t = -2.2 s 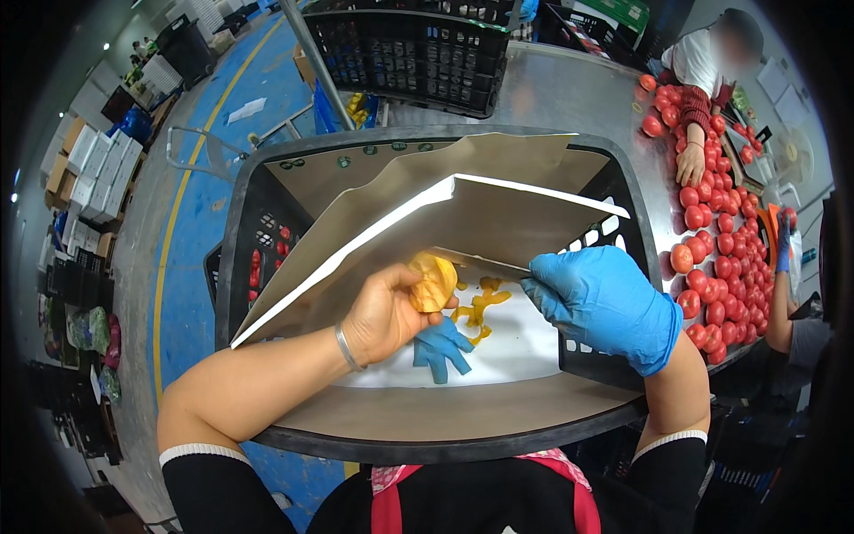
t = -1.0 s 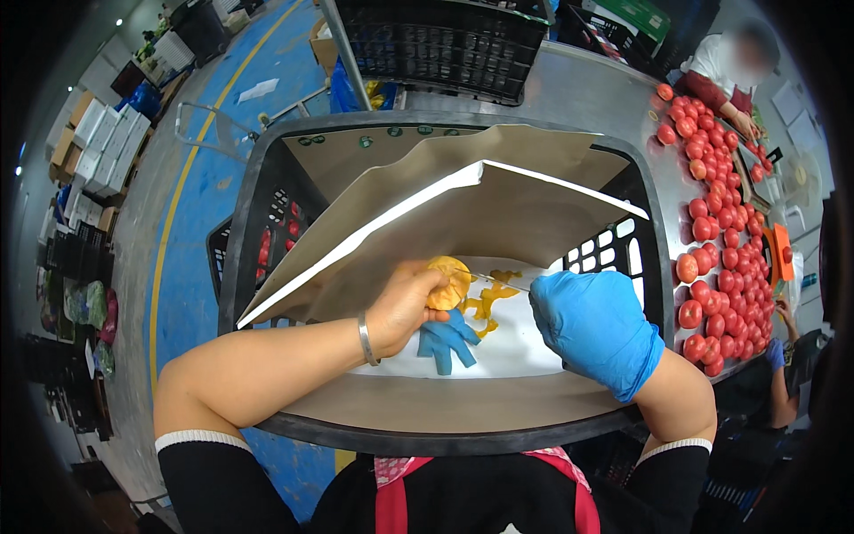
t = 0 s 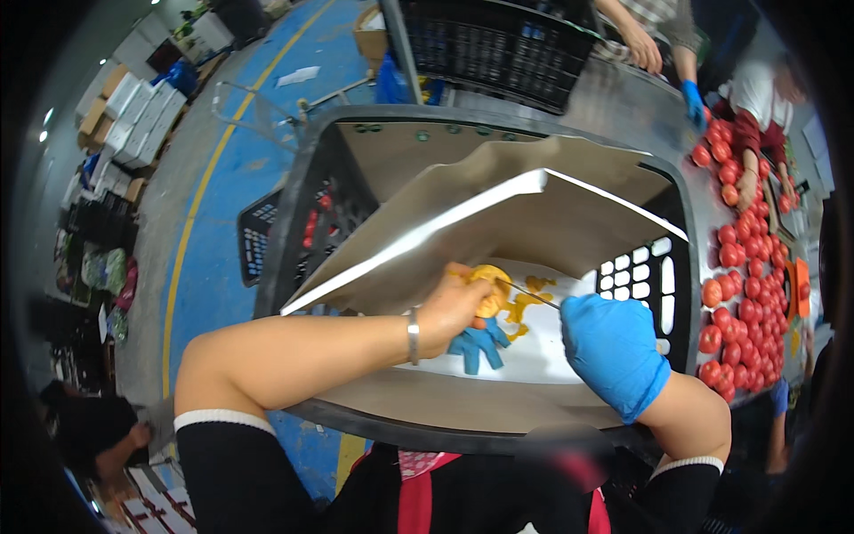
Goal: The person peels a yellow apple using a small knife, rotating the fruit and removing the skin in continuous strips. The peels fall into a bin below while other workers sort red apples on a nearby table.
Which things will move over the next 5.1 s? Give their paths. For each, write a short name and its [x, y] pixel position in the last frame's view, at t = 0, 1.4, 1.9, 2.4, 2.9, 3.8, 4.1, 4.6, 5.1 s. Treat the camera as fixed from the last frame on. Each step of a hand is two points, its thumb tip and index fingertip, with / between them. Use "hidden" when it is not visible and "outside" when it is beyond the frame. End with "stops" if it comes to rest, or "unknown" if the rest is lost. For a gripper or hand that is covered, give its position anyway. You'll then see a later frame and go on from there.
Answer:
peeled yellow fruit: [488, 290] [487, 286] [469, 289] [461, 286] [463, 290] [475, 289] [475, 289] [480, 288] [484, 276]
small knife: [536, 296] [551, 279] [553, 277] [555, 279] [558, 279] stops
yellow fruit slice: hidden [505, 274] [505, 269] [521, 271] stops
left hand: [489, 279]/[476, 274] [494, 282]/[481, 274] [480, 284]/[477, 280] [462, 284]/[458, 272] [465, 288]/[467, 283] [482, 288]/[463, 272] [482, 289]/[461, 272] [484, 287]/[472, 271] [488, 276]/[475, 260]
right hand: [576, 327]/[582, 329] [588, 296]/[598, 299] [588, 298]/[587, 296] [589, 309]/[586, 307] [590, 305]/[591, 304] [591, 295]/[599, 301] [593, 296]/[598, 300] [592, 295]/[597, 297] [593, 294]/[593, 294]

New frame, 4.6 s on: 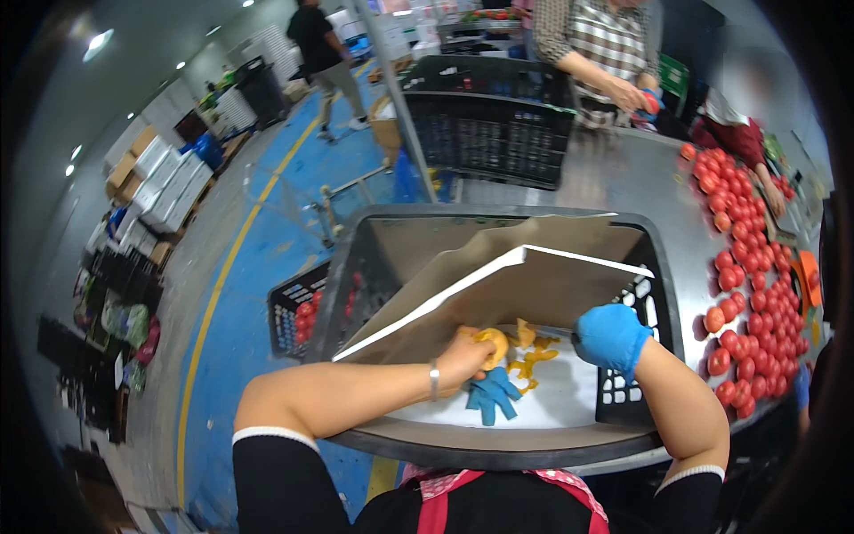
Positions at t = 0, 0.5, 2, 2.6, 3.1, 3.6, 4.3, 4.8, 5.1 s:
peeled yellow fruit: [491, 348] [493, 338] [481, 333] [482, 328] [484, 326] [489, 322] [484, 298] [477, 280] [481, 282]
small knife: [560, 334] [560, 333] hidden hidden hidden [543, 328] [557, 325] [544, 331] [529, 340]
yellow fruit slice: [524, 332] [527, 332] [520, 331] [518, 327] [515, 330] [517, 333] [520, 321] [501, 340] [483, 350]
folded brown paper liner: [499, 294] [499, 294] [499, 294] [499, 294] [499, 294] [499, 294] [501, 266] [495, 259] [490, 259]
left hand: [494, 346]/[484, 336] [496, 336]/[486, 326] [483, 331]/[482, 320] [482, 326]/[480, 318] [486, 324]/[484, 314] [491, 320]/[489, 312] [483, 295]/[481, 285] [476, 276]/[473, 269] [480, 277]/[476, 272]
right hand: [587, 341]/[592, 343] [588, 341]/[589, 342] [573, 346]/[571, 339] [566, 343]/[568, 336] [564, 343]/[566, 336] [580, 345]/[574, 336] [584, 335]/[585, 331] [574, 335]/[582, 326] [559, 336]/[566, 330]

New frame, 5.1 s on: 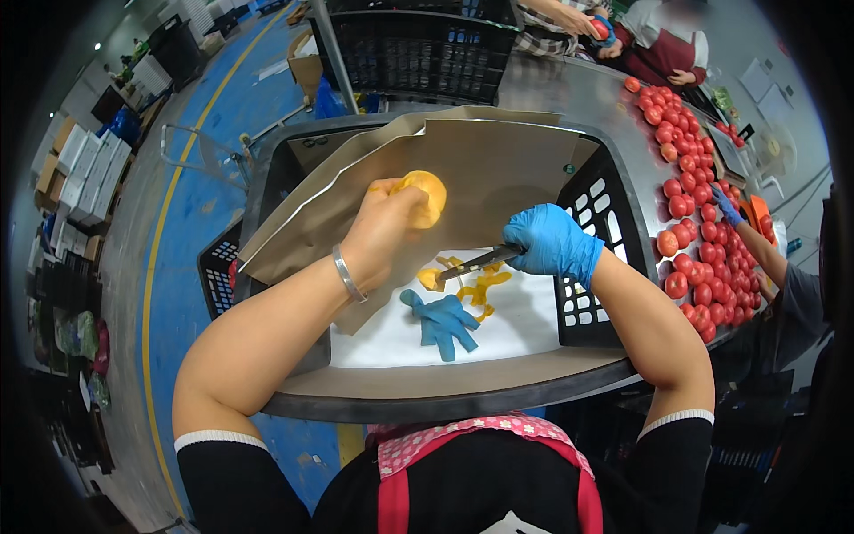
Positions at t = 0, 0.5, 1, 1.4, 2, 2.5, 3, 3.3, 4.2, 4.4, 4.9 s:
peeled yellow fruit: [422, 199] [414, 213] [432, 199] [429, 206] [434, 216] [412, 230] [432, 224] [438, 224] [418, 241] [418, 240] [422, 246]
small knife: [480, 262] [490, 212] [497, 219] [493, 225] [506, 220] [499, 243] [480, 267] [474, 269] [492, 245] [487, 250] [482, 257]
yellow fruit slice: [430, 279] [451, 198] [456, 183] [449, 191] [453, 204] [453, 270] [453, 270] [453, 270] [454, 230] [448, 230] [437, 238]
folded brown paper liner: [430, 174] [413, 181] [435, 183] [432, 185] [440, 185] [426, 190] [432, 188] [432, 186] [426, 192] stops
left hand: [420, 192]/[414, 189] [417, 207]/[408, 185] [452, 211]/[428, 191] [443, 215]/[423, 200] [438, 215]/[423, 195] [424, 224]/[413, 210] [440, 222]/[430, 205] [443, 222]/[434, 204] [447, 250]/[413, 234] [446, 245]/[413, 231] [435, 244]/[416, 231]
right hand: [514, 256]/[521, 249] [498, 245]/[506, 255] [496, 247]/[500, 259] [492, 254]/[500, 268] [523, 250]/[537, 262] [518, 256]/[539, 263] [507, 281]/[509, 277] [501, 286]/[503, 278] [505, 259]/[517, 283] [498, 264]/[515, 292] [496, 274]/[512, 292]

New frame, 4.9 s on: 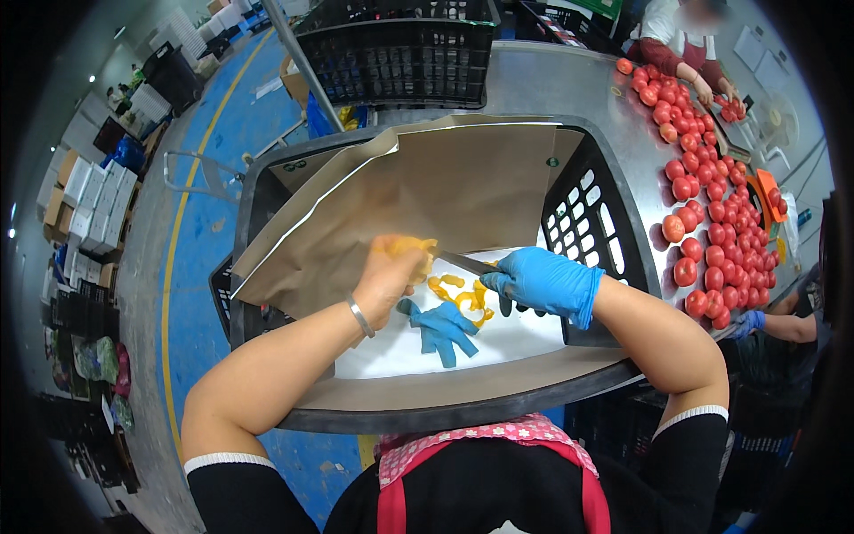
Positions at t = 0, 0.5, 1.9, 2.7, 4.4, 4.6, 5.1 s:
peeled yellow fruit: [411, 256] [408, 255] [527, 488] [511, 405] [443, 294] [436, 285] [435, 268]
small knife: [470, 264] [466, 265] [510, 207] [511, 224] hidden hidden [462, 249]
left hand: [422, 254]/[405, 242] [427, 257]/[405, 241] outside/[569, 502] [478, 430]/[531, 366] [448, 303]/[446, 276] [432, 288]/[440, 267] [422, 242]/[445, 256]
right hand: [483, 281]/[504, 296] [481, 286]/[501, 301] [521, 224]/[536, 249] [525, 238]/[541, 256] [504, 278]/[504, 271] [494, 279]/[496, 272] [476, 278]/[484, 277]

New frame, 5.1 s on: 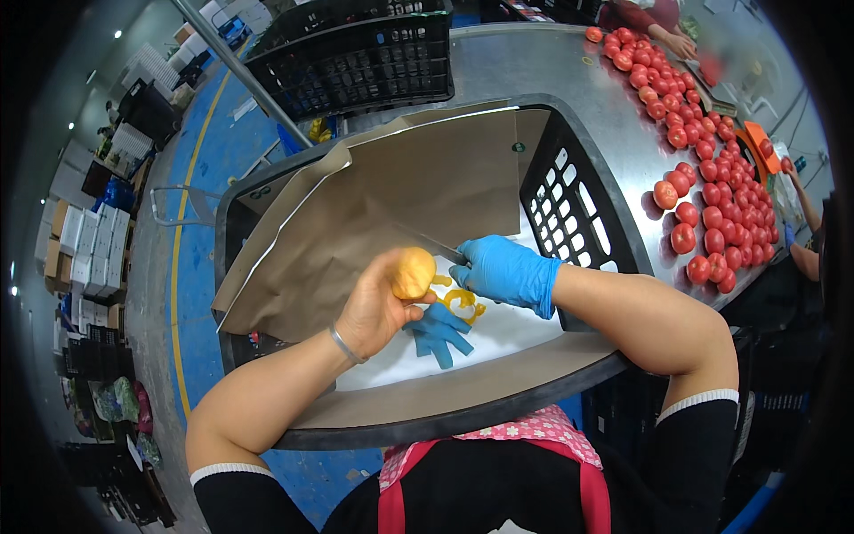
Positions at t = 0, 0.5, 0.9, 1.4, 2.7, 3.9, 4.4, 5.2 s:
peeled yellow fruit: [412, 272] [408, 274] [398, 278] [401, 278] [405, 265] [403, 255] [407, 258] [415, 268]
small knife: [440, 248] [433, 250] [418, 247] [393, 271] [435, 235] [438, 241] [441, 244] [440, 249]
left hand: [395, 249]/[422, 259] [391, 259]/[418, 262] [384, 264]/[411, 267] [384, 264]/[407, 264] [417, 281]/[399, 247] [410, 256]/[405, 232] [411, 258]/[415, 242] [415, 263]/[427, 256]
right hand: [457, 276]/[468, 273] [443, 278]/[454, 278] [435, 288]/[442, 280] [436, 304]/[442, 282] [445, 254]/[439, 272] [446, 254]/[447, 267] [453, 255]/[465, 273] [458, 273]/[467, 296]

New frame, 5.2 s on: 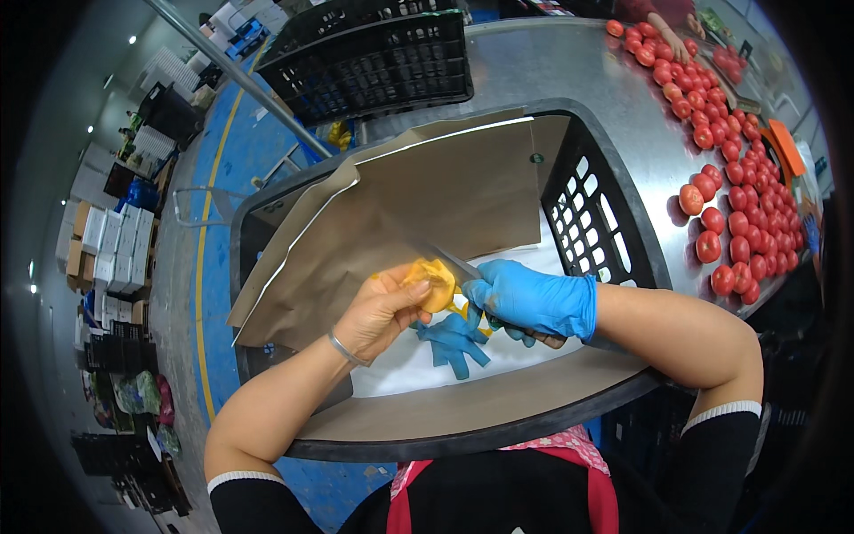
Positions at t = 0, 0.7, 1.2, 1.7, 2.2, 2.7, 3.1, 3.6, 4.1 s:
small knife: [455, 266] [459, 272] [459, 275] [458, 276] [455, 272] [445, 266] [439, 267] [431, 274] [431, 272]
right hand: [473, 291]/[482, 313] [467, 295]/[472, 310] [461, 314]/[477, 315] [462, 310]/[478, 301] [472, 306]/[481, 286] [472, 304]/[480, 288] [469, 311]/[474, 290] [455, 311]/[458, 294] [453, 304]/[457, 290]

